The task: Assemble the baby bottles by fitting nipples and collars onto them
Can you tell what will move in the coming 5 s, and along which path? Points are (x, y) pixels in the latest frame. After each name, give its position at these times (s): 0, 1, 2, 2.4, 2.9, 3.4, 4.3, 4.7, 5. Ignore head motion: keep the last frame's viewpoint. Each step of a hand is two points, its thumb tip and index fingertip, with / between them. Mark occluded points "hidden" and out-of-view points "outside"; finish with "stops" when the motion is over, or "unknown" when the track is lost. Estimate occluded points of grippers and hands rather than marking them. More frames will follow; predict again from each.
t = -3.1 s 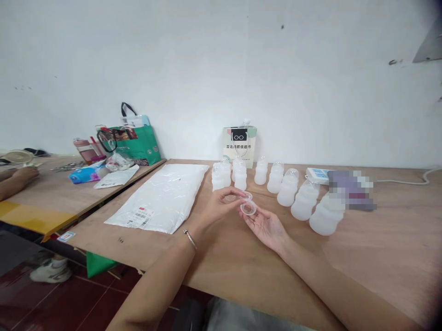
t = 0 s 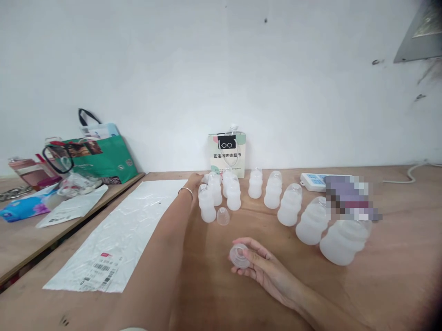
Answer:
frosted baby bottle: hidden (217, 271) (230, 263) (231, 268) (249, 289) (252, 257) (269, 276) (264, 278) (265, 279)
clear silicone nipple: (239, 254) (256, 231) (236, 231) (237, 232) (265, 238) (267, 229) (255, 227) (246, 234) (251, 237)
translucent screw collar: (240, 257) (253, 236) (234, 240) (235, 243) (262, 249) (264, 238) (259, 241) (251, 245) (256, 248)
clear dome bottle cap: (223, 216) (223, 216) (223, 216) (223, 216) (223, 216) (223, 216) (216, 206) (244, 239) (250, 240)
right hand: (245, 250)/(236, 245) (262, 235)/(259, 210) (272, 240)/(254, 225) (274, 236)/(259, 225) (259, 256)/(247, 233) (263, 241)/(256, 230) (251, 256)/(254, 238) (245, 264)/(248, 247) (245, 265)/(246, 233)

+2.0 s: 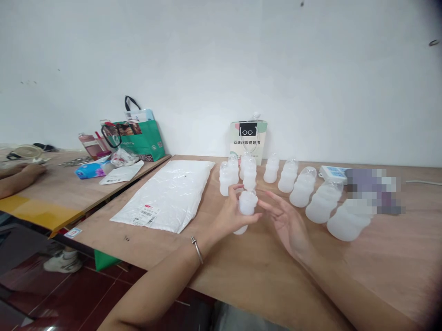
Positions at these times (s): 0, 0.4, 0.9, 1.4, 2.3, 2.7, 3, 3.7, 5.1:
frosted baby bottle: (244, 215) (245, 217) (258, 230) (263, 213) (274, 228) (270, 229) (271, 231) (273, 233) (285, 227)
clear silicone nipple: (251, 195) (252, 195) (275, 199) (277, 194) (267, 194) (259, 199) (262, 202) (262, 201) (265, 196)
translucent screw collar: (249, 201) (249, 202) (271, 206) (274, 201) (270, 205) (262, 207) (266, 211) (266, 209) (270, 204)
clear dome bottle cap: (239, 190) (239, 190) (239, 190) (239, 190) (236, 174) (258, 197) (262, 199) (262, 199) (251, 193)
left hand: (262, 217)/(245, 188) (263, 218)/(246, 188) (271, 229)/(266, 202) (274, 221)/(267, 203) (245, 179)/(245, 171) (265, 203)/(266, 195) (266, 192)/(271, 202) (274, 201)/(278, 202) (257, 189)/(256, 195)
right hand: (281, 202)/(266, 193) (282, 199)/(271, 192) (268, 211)/(260, 198) (273, 202)/(268, 197) (261, 212)/(265, 203) (256, 219)/(259, 210) (255, 220)/(259, 200) (262, 211)/(259, 205) (269, 207)/(272, 208)

